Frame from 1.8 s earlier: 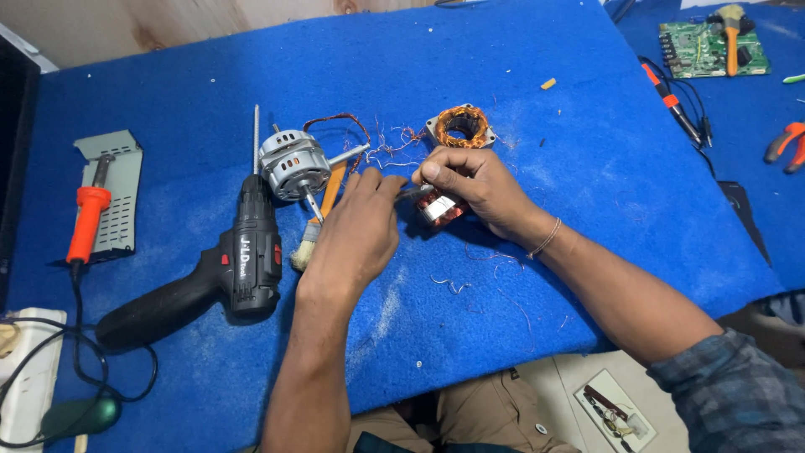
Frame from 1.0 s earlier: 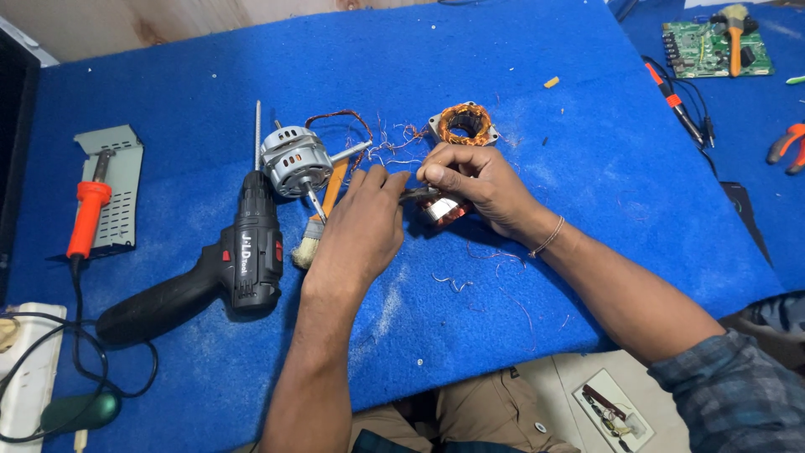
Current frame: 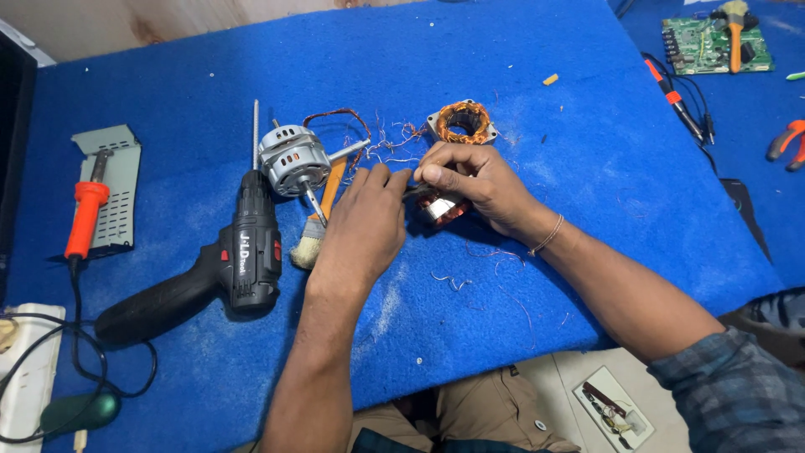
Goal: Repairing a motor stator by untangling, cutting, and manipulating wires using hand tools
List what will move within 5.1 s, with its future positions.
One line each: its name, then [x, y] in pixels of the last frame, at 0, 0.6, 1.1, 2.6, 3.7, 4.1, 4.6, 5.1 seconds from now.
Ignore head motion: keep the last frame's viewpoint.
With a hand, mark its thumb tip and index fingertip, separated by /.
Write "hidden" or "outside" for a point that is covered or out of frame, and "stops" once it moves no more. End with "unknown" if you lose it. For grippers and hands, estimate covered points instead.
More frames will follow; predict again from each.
orange-handled cutting pliers: [410, 193] [408, 191] [408, 192] [410, 204] [398, 195] [388, 183] [416, 190] [412, 187]
left hand: [396, 204]/[407, 177] [392, 198]/[406, 176] [391, 199]/[406, 176] [411, 209]/[403, 204] [410, 212]/[407, 214] [420, 192]/[412, 192] [431, 196]/[420, 200] [421, 191]/[413, 198]
right hand: [423, 170]/[419, 176] [422, 170]/[417, 175] [422, 171]/[419, 178] [420, 176]/[418, 183] [421, 165]/[408, 170] [436, 142]/[414, 176] [446, 137]/[416, 169] [433, 150]/[411, 171]

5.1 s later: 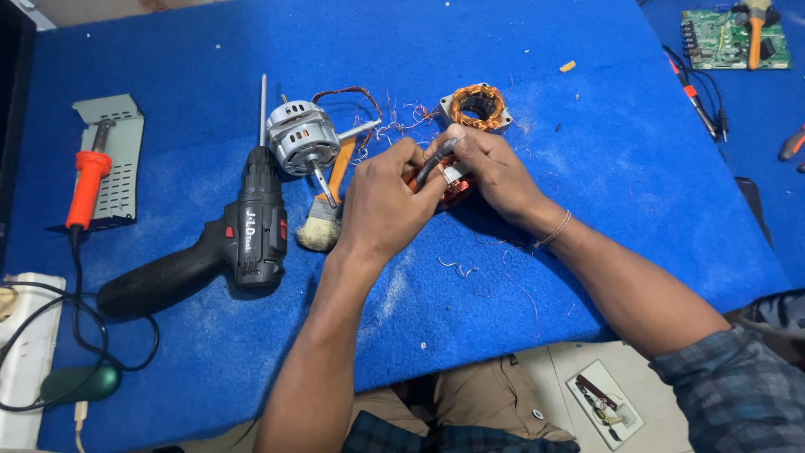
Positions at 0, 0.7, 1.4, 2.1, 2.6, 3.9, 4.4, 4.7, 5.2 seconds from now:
orange-handled cutting pliers: [426, 169] [423, 165] [425, 168] [428, 170] [428, 172] [430, 172] [426, 169] [414, 158] [411, 154]
left hand: [435, 174]/[427, 181] [436, 170]/[435, 161] [434, 173]/[436, 162] [442, 173]/[435, 163] [440, 172]/[433, 162] [436, 173]/[432, 165] [437, 172]/[435, 161] [432, 165]/[432, 165] [427, 166]/[429, 169]
right hand: [449, 131]/[424, 153] [445, 136]/[437, 164] [441, 143]/[434, 161] [441, 143]/[439, 164] [442, 143]/[440, 165] [439, 143]/[437, 164] [443, 141]/[437, 159] [432, 139]/[427, 151] [441, 144]/[434, 151]

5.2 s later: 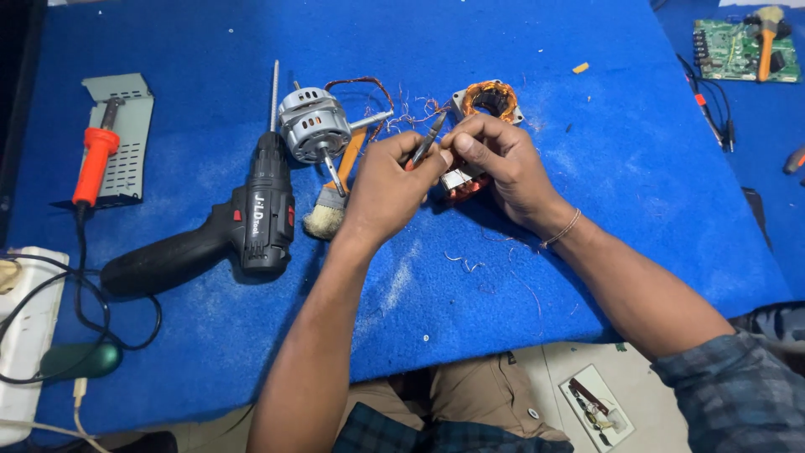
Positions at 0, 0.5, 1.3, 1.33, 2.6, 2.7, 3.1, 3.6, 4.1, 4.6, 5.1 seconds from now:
right hand: [455, 138]/[447, 145] [462, 129]/[448, 152] [464, 132]/[452, 144] [464, 132]/[452, 143] [453, 136]/[441, 133] [451, 133]/[438, 130] [452, 131]/[436, 127] [453, 132]/[435, 127] [453, 133]/[435, 128] [452, 134]/[435, 128] [445, 142]/[439, 139]

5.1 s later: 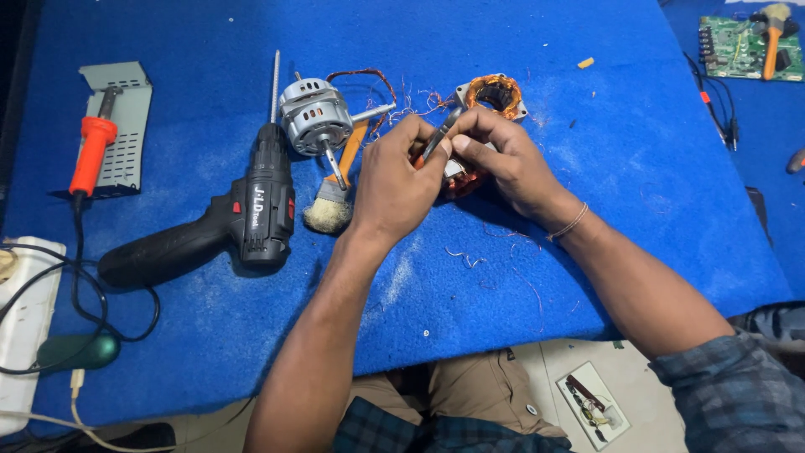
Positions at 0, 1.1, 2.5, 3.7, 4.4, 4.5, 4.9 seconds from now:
right hand: [450, 137]/[444, 135] [454, 158]/[448, 140] [453, 159]/[447, 135] [452, 156]/[442, 136] [441, 187]/[437, 155] stops

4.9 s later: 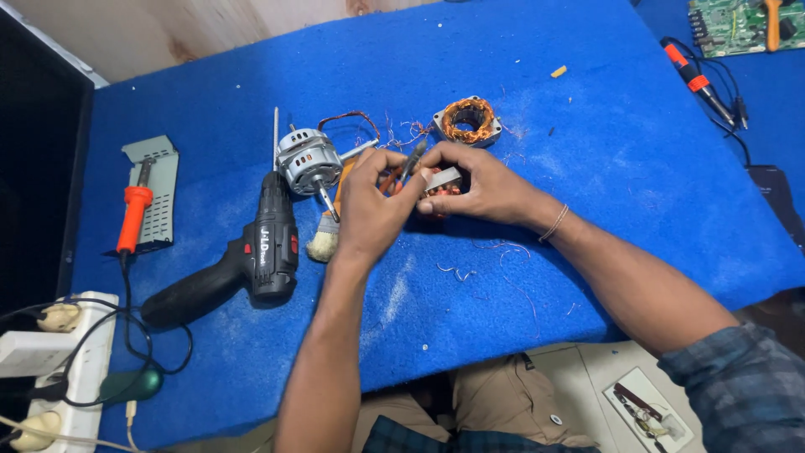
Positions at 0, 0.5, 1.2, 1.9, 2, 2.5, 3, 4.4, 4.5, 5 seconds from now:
motor stator with reddish copper windings: [439, 189] [436, 187] [433, 186] [435, 185] [435, 185] [433, 188] [435, 185] [443, 189] [445, 189] [459, 173]
orange-handled cutting pliers: [406, 169] [395, 165] [382, 171] [382, 171] [382, 170] [375, 166] [376, 171] [383, 164] [395, 162] [409, 178]
left hand: [426, 175]/[414, 168] [419, 168]/[413, 166] [408, 162]/[406, 161] [415, 157]/[407, 153] [414, 159]/[406, 153] [410, 162]/[403, 155] [406, 163]/[396, 162] [386, 165]/[394, 148] [391, 164]/[405, 143] [393, 186]/[412, 167]
right hand: [421, 210]/[418, 176] [421, 218]/[413, 169] [437, 195]/[415, 163] [437, 188]/[417, 163] [438, 185]/[417, 163] [435, 183]/[417, 168] [429, 181]/[423, 160] [452, 182]/[423, 170] [450, 182]/[428, 171] [442, 163]/[429, 151]

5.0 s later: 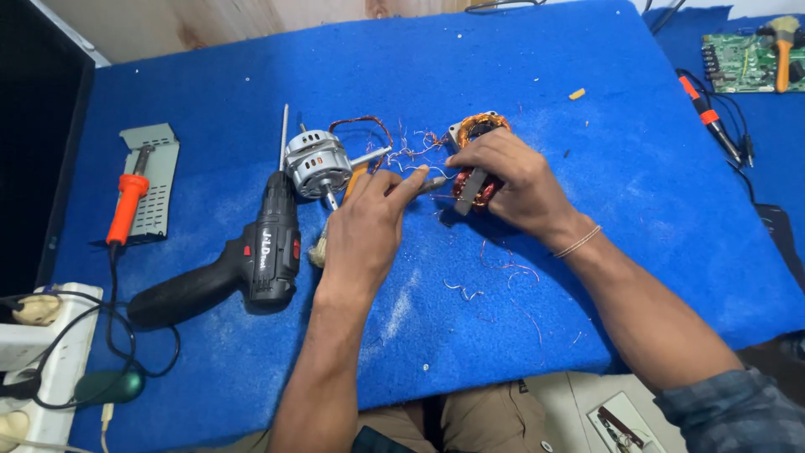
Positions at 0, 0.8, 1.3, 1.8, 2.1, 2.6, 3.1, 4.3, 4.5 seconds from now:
orange-handled cutting pliers: [420, 189] [429, 193] [428, 197] [427, 220] [429, 234] [432, 222] [429, 202] [430, 219] [438, 215]
left hand: [402, 196]/[424, 178] [410, 189]/[435, 174] [413, 194]/[432, 183] [434, 235]/[427, 241] [455, 253]/[436, 258] [443, 237]/[424, 228] [428, 214]/[424, 192] [439, 230]/[419, 212] [434, 222]/[441, 204]
right hand: [456, 177]/[444, 163] [451, 182]/[444, 167] [451, 184]/[447, 169] [453, 189]/[448, 177] [454, 199]/[441, 188] [470, 187]/[445, 173] [454, 189]/[445, 168] stops

